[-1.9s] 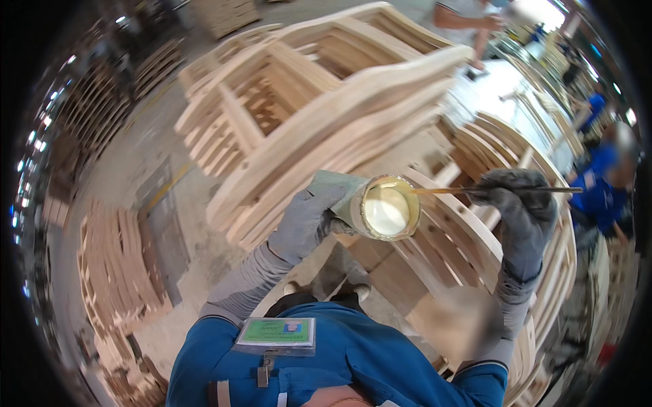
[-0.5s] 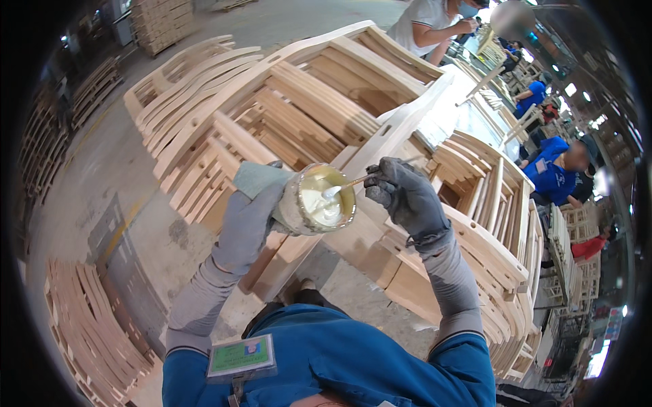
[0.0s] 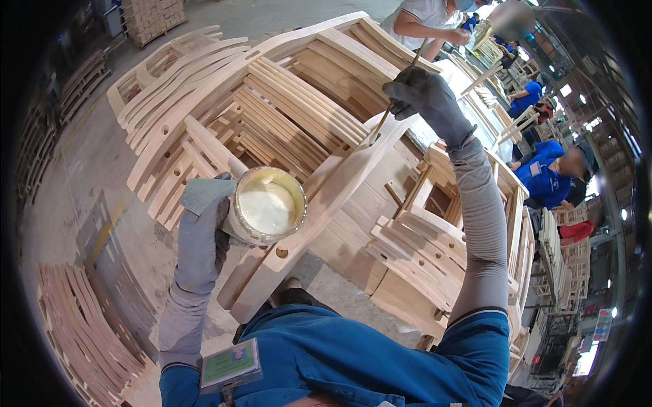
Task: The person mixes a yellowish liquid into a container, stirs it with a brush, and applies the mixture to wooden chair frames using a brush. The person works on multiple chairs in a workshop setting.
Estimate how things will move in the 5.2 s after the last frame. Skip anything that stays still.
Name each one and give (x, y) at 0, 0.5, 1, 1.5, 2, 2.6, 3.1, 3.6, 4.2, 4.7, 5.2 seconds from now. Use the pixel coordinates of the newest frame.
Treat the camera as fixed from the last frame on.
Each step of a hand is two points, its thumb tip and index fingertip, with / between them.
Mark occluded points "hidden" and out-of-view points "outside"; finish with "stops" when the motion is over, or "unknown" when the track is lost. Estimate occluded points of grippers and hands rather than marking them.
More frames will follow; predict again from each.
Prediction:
round glue container: (265, 207) (256, 202) (253, 205) (256, 235) (240, 252) (205, 252) (200, 247) (161, 245) (141, 209) (134, 164) (123, 148)
thin wooden glue brush: (398, 94) (378, 94) (392, 107) (352, 211) (314, 215) (307, 246) (307, 245) (271, 280) (172, 176) (180, 88) (157, 100)
gray-green sandpaper piece: (207, 195) (195, 193) (192, 199) (193, 218) (183, 235) (154, 249) (148, 251) (123, 225) (116, 189) (110, 154) (102, 139)
left hand: (219, 199)/(226, 179) (207, 198)/(214, 179) (201, 203)/(210, 183) (207, 226)/(216, 205) (194, 244)/(203, 222) (159, 248)/(168, 230) (155, 253)/(165, 235) (132, 232)/(142, 218) (119, 195)/(131, 183) (114, 153)/(125, 147) (105, 138)/(116, 136)
right hand: (390, 89)/(395, 94) (367, 102)/(374, 103) (404, 92)/(400, 94) (332, 230)/(334, 208) (346, 196)/(331, 192) (280, 256)/(296, 249) (276, 265)/(297, 250) (259, 282)/(256, 272) (180, 166)/(178, 165) (171, 88)/(179, 91) (145, 115)/(152, 110)

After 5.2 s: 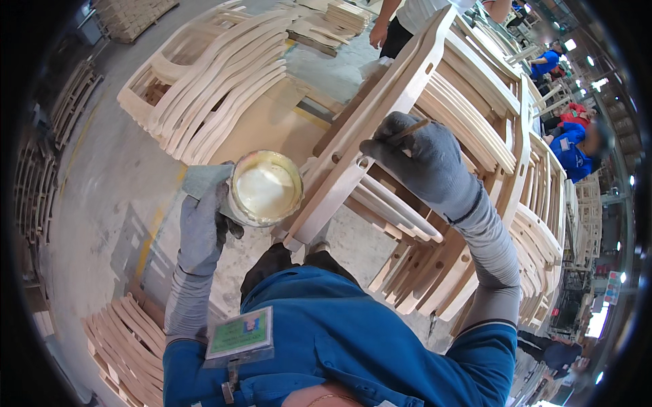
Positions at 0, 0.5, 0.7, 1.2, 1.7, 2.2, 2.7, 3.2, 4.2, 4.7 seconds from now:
round glue container: (263, 189) (290, 178) (299, 177) (336, 173) (373, 149) (350, 125) (336, 120) (310, 123) (228, 134) (301, 170)
thin wooden glue brush: (395, 138) (393, 144) (406, 136) (445, 165) (442, 132) (478, 60) (475, 56) (474, 67) (491, 259) (448, 234)
gray-green sandpaper piece: (207, 180) (225, 166) (233, 164) (271, 148) (312, 120) (286, 107) (271, 107) (243, 117) (166, 145) (230, 154)
left hand: (219, 181)/(231, 169) (238, 167)/(251, 154) (247, 166)/(261, 153) (286, 163)/(296, 145) (326, 131)/(340, 123) (299, 111)/(311, 100) (285, 109)/(299, 97) (257, 117)/(273, 108) (180, 145)/(194, 123) (242, 165)/(259, 142)
right hand: (368, 157)/(379, 150) (369, 162)/(378, 145) (381, 153)/(383, 138) (432, 174)/(434, 158) (469, 121)/(456, 115) (474, 49)/(474, 56) (460, 49)/(461, 56) (480, 64)/(478, 62) (485, 257)/(492, 251) (433, 242)/(449, 221)

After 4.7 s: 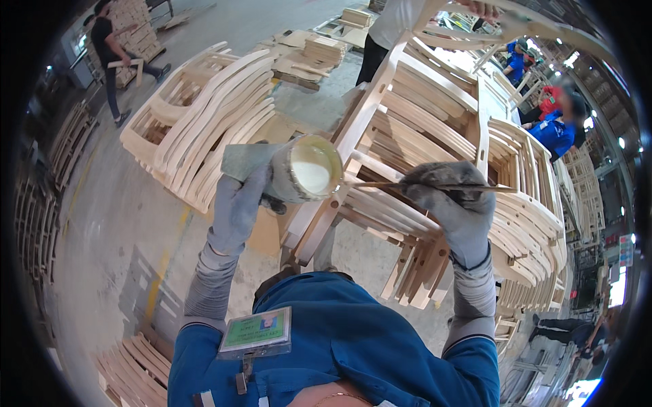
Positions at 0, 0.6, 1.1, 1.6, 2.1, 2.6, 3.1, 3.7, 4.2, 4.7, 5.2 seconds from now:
round glue container: (306, 169) (331, 177) (453, 244) (533, 310) (544, 270) (548, 216) (548, 210) (516, 192) (510, 191) (519, 190) (537, 189)
thin wooden glue brush: (428, 186) (419, 174) (521, 295) (556, 346) (572, 295) (560, 244) (563, 232) (554, 195) (541, 184) (541, 186) (561, 194)
gray-green sandpaper piece: (248, 161) (280, 160) (428, 214) (526, 291) (537, 249) (539, 204) (539, 198) (508, 192) (502, 192) (510, 186) (528, 180)
left hand: (259, 167)/(269, 152) (294, 165)/(305, 154) (433, 231)/(437, 225) (528, 304)/(528, 301) (539, 258)/(540, 256) (542, 211)/(541, 209) (542, 203)/(540, 202) (513, 194)/(508, 186) (507, 192)/(500, 184) (515, 189)/(510, 182) (532, 185)/(530, 181)
right hand: (418, 195)/(426, 176) (423, 171)/(422, 171) (511, 295)/(521, 285) (552, 345)/(558, 343) (566, 292)/(571, 289) (558, 250)/(562, 245) (564, 235)/(567, 232) (555, 194)/(552, 192) (537, 184)/(538, 185) (540, 186)/(540, 186) (558, 195)/(558, 191)

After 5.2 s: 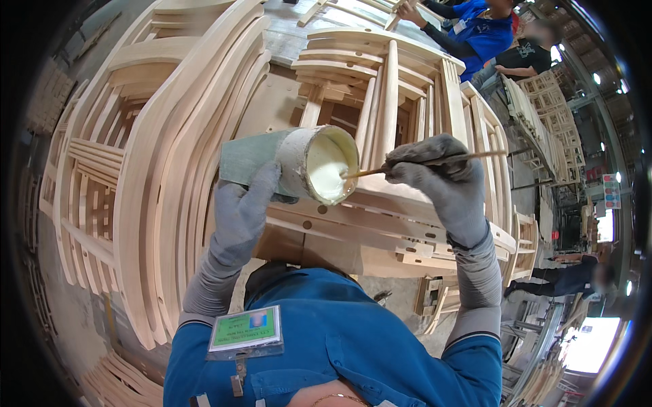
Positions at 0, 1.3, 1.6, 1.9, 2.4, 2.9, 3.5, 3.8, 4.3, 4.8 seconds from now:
round glue container: (318, 164) (316, 64) (303, 63) (302, 68) (302, 67) (333, 65) (387, 92) (378, 86) (351, 83) (350, 81)
thin wooden glue brush: (426, 163) (388, 30) (391, 13) (378, 8) (385, 5) (413, 44) (433, 91) (487, 65) (479, 54) (464, 40)
gray-green sandpaper piece: (250, 159) (269, 63) (256, 65) (256, 68) (257, 68) (280, 60) (340, 73) (335, 68) (310, 70) (309, 67)
left hand: (273, 165)/(283, 149) (287, 62)/(296, 58) (269, 62)/(278, 59) (269, 67)/(277, 63) (269, 66)/(279, 64) (299, 60)/(307, 59) (356, 79)/(365, 82) (350, 73)/(357, 74) (324, 73)/(330, 72) (322, 70)/(328, 70)
right hand: (407, 169)/(412, 154) (394, 27)/(385, 30) (387, 3)/(391, 8) (368, 7)/(376, 8) (374, 8)/(378, 9) (399, 53)/(399, 43) (451, 84)/(438, 84) (489, 57)/(484, 61) (476, 44)/(477, 48) (457, 34)/(459, 38)

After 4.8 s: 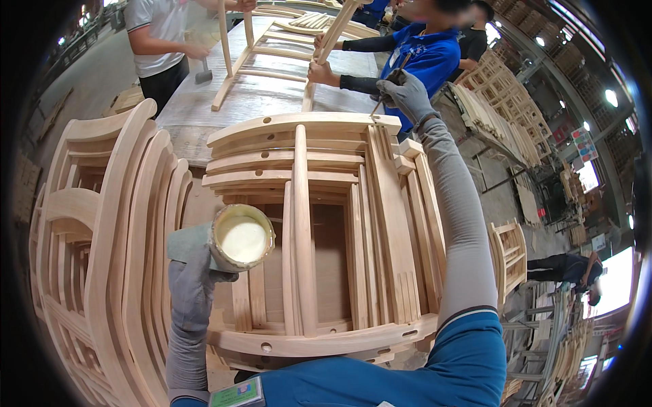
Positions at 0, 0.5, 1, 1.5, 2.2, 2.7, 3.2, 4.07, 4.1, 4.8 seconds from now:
round glue container: (240, 238) (239, 242) (261, 281) (325, 366) (355, 376) (309, 369) (306, 377) (338, 362) (337, 364) outside
thin wooden glue brush: (391, 85) (408, 107) (448, 181) (435, 387) (458, 330) (469, 323) (456, 324) (480, 328) (480, 336) outside
gray-green sandpaper piece: (188, 243) (185, 246) (195, 284) (247, 360) (289, 377) (244, 376) (243, 384) (275, 378) (273, 380) hidden
left hand: (201, 245)/(214, 230) (199, 250)/(210, 233) (213, 291)/(227, 268) (274, 374)/(284, 356) (304, 387)/(324, 369) (257, 380)/(278, 365) (254, 388)/(275, 370) (296, 381)/(302, 358) (294, 384)/(299, 361) outside
right hand: (380, 82)/(384, 85) (404, 94)/(402, 100) (455, 172)/(447, 167) (414, 390)/(423, 382) (482, 327)/(472, 322) (467, 318)/(465, 312) (433, 331)/(442, 320) (478, 330)/(481, 318) (473, 340)/(478, 328) outside

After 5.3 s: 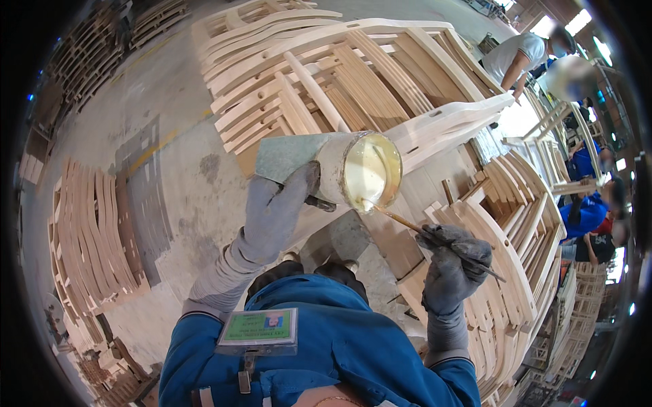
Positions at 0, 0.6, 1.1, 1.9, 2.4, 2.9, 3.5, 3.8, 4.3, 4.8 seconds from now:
round glue container: (359, 171) (240, 156) (224, 158) (236, 155) (260, 156) (263, 141) (247, 122) (218, 141) (211, 146) (208, 145)
thin wooden glue brush: (438, 242) (397, 164) (376, 163) (363, 150) (348, 156) (328, 183) (310, 30) (269, 18) (262, 28) (261, 27)
gray-green sandpaper piece: (285, 157) (190, 172) (176, 177) (186, 171) (210, 162) (210, 163) (204, 151) (183, 174) (177, 180) (173, 180)
left hand: (308, 171)/(322, 156) (205, 172)/(216, 158) (188, 177)/(198, 163) (196, 171)/(207, 156) (221, 169)/(233, 157) (226, 174)/(232, 165) (219, 148)/(229, 138) (193, 169)/(200, 158) (188, 176)/(190, 165) (185, 176)/(187, 164)
right hand: (441, 253)/(456, 247) (379, 163)/(387, 158) (349, 158)/(366, 163) (333, 151)/(356, 161) (331, 162)/(340, 147) (329, 207)/(333, 193) (308, 30)/(310, 29) (259, 21)/(267, 20) (253, 32)/(264, 29) (252, 31)/(263, 28)

